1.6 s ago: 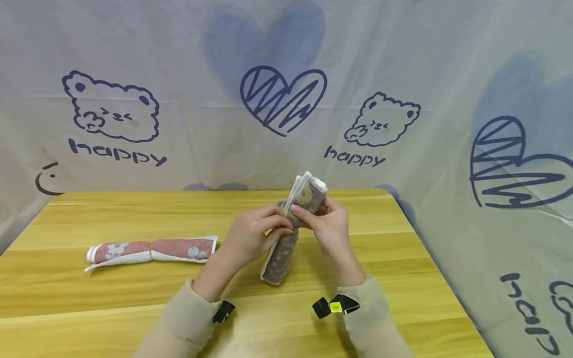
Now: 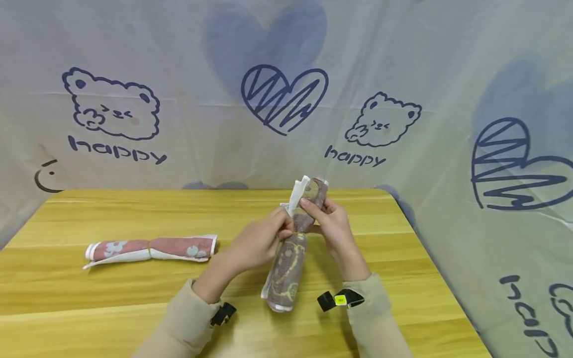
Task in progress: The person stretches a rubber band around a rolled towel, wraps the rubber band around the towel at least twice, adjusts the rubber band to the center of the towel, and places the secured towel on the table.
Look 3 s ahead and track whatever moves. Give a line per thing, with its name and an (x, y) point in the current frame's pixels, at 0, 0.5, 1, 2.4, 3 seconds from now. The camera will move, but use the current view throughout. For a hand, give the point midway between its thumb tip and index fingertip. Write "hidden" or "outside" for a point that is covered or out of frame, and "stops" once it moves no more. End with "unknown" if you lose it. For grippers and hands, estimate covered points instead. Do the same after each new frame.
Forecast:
rolled purple patterned towel: (295, 244) (292, 239) (284, 263) (275, 254) (276, 244)
yellow rubber band: (298, 235) (292, 230) hidden (281, 253) (278, 244)
left hand: (289, 231) (282, 227) (273, 208) (239, 243) (237, 239)
right hand: (300, 199) (294, 200) (271, 222) (299, 244) (304, 239)

